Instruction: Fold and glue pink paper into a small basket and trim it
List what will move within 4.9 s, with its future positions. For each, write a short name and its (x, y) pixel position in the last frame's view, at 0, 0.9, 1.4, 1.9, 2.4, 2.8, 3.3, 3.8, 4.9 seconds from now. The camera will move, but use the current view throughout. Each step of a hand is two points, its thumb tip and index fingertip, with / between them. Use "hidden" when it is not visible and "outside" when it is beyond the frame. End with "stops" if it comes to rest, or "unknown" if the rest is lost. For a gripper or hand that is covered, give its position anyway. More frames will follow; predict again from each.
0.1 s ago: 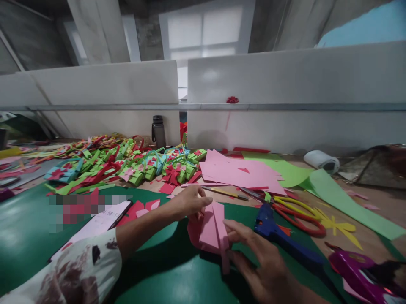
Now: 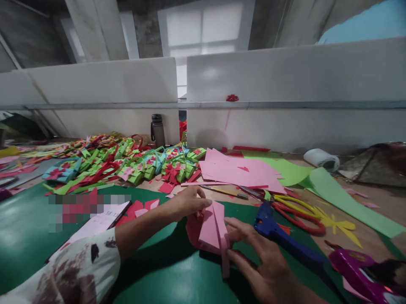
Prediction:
pink paper basket with strip: (210, 226) (224, 197) (224, 197) (225, 199) (224, 201) (231, 211) (232, 198) (234, 204) (239, 207)
left hand: (214, 204)/(207, 200) (231, 202)/(229, 193) (210, 177)/(217, 183) (212, 173)/(219, 186) (225, 183)/(222, 183) (229, 185)/(235, 194) (223, 180)/(233, 183) (227, 182)/(237, 186) (241, 185)/(245, 195)
right hand: (235, 247)/(226, 221) (238, 218)/(235, 220) (231, 218)/(236, 243) (227, 222)/(226, 246) (227, 231)/(242, 261) (258, 203)/(259, 202) (239, 197)/(240, 212) (240, 206)/(242, 223) (244, 199)/(253, 222)

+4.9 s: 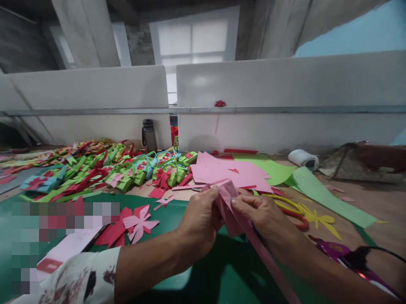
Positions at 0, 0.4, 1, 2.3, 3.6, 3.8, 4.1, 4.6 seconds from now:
pink paper basket with strip: (230, 208) (227, 203) (225, 216) (243, 235) (239, 228) (234, 223) (224, 199) (222, 192)
left hand: (225, 184)/(230, 193) (223, 181)/(229, 189) (224, 190)/(233, 194) (239, 208)/(246, 218) (238, 198)/(244, 199) (231, 191)/(234, 196) (217, 181)/(227, 180) (217, 179)/(227, 179)
right hand: (229, 197)/(237, 219) (230, 200)/(243, 223) (237, 196)/(233, 194) (245, 206)/(233, 204) (240, 206)/(227, 197) (234, 205)/(224, 193) (221, 215)/(221, 200) (241, 219)/(227, 205)

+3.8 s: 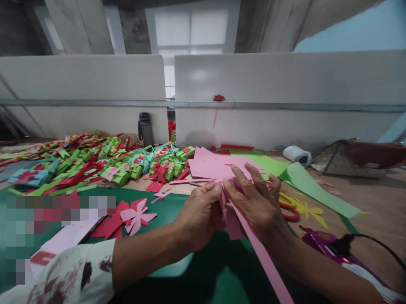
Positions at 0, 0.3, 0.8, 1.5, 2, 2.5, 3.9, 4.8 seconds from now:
pink paper basket with strip: (232, 215) (222, 192) (221, 185) (217, 191) (217, 193) (212, 190) (239, 229) (237, 222)
left hand: (230, 184)/(233, 188) (216, 174)/(226, 173) (216, 173)/(225, 173) (215, 183)/(226, 179) (211, 178)/(219, 179) (208, 175)/(215, 176) (241, 205)/(238, 219) (245, 236)/(229, 241)
right hand: (232, 198)/(222, 186) (218, 208)/(219, 193) (239, 211)/(225, 198) (233, 219)/(221, 211) (229, 223)/(218, 215) (236, 222)/(217, 216) (229, 187)/(235, 201) (226, 186)/(237, 196)

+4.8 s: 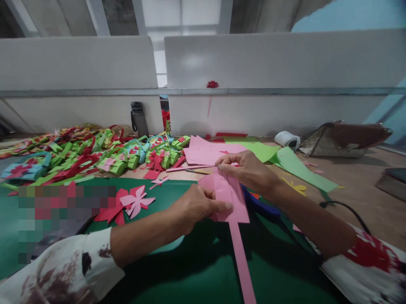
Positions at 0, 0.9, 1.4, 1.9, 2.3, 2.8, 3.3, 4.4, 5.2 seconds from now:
pink paper basket with strip: (228, 197) (214, 197) (202, 195) (206, 198) (210, 200) (212, 199) (211, 196) (211, 199) (205, 185)
left hand: (235, 208)/(221, 212) (220, 209)/(216, 210) (207, 207)/(202, 207) (210, 210)/(206, 212) (217, 214)/(216, 214) (217, 214)/(217, 215) (219, 212)/(217, 213) (215, 220)/(212, 216) (208, 203)/(207, 202)
right hand: (219, 167)/(229, 175) (206, 168)/(211, 177) (195, 168)/(202, 176) (202, 172)/(210, 179) (205, 173)/(212, 180) (208, 172)/(216, 180) (208, 170)/(214, 178) (208, 171)/(216, 180) (213, 157)/(212, 160)

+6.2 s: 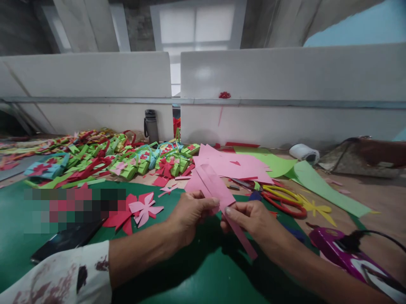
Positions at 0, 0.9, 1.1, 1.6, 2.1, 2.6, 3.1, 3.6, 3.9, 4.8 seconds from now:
pink paper basket with strip: (213, 187) (213, 191) (213, 191) (213, 192) (213, 192) (213, 192) (212, 191) (216, 172) (213, 170) (206, 176)
blue glue gun: (276, 218) (276, 218) (276, 218) (276, 218) (276, 218) (276, 218) (276, 218) (276, 218) (263, 212) (285, 191)
left hand: (220, 204)/(215, 204) (223, 206)/(216, 206) (223, 205)/(214, 206) (223, 206)/(215, 207) (225, 207)/(216, 209) (223, 204)/(216, 209) (220, 203)/(212, 206) (220, 179)/(213, 182) (218, 177)/(211, 180) (210, 183)/(203, 186)
right hand: (221, 208)/(222, 227) (228, 213)/(228, 230) (226, 213)/(228, 230) (227, 214)/(231, 233) (229, 216)/(232, 232) (230, 217)/(235, 233) (225, 216)/(232, 238) (265, 190)/(266, 196) (272, 225)/(268, 211) (265, 206)/(263, 212)

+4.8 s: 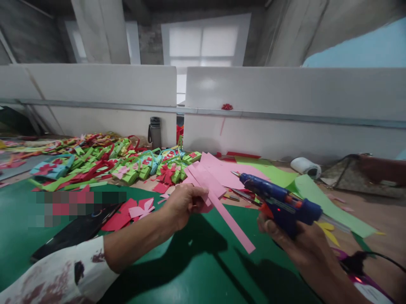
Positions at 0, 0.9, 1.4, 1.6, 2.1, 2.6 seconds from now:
pink paper basket with strip: (206, 185) (218, 198) (224, 210) (225, 212) (232, 226) (230, 249)
blue glue gun: (282, 204) (250, 224) (243, 210) stops
left hand: (210, 192)/(203, 194) (223, 209)/(207, 211) (230, 222)/(214, 222) (233, 224)/(222, 223) (223, 208)/(233, 201) (228, 227)/(239, 237)
right hand: (263, 219)/(262, 225) (245, 226)/(243, 207) (250, 240)/(236, 232) (254, 248)/(235, 238) (263, 230)/(249, 223) (249, 238)/(240, 235)

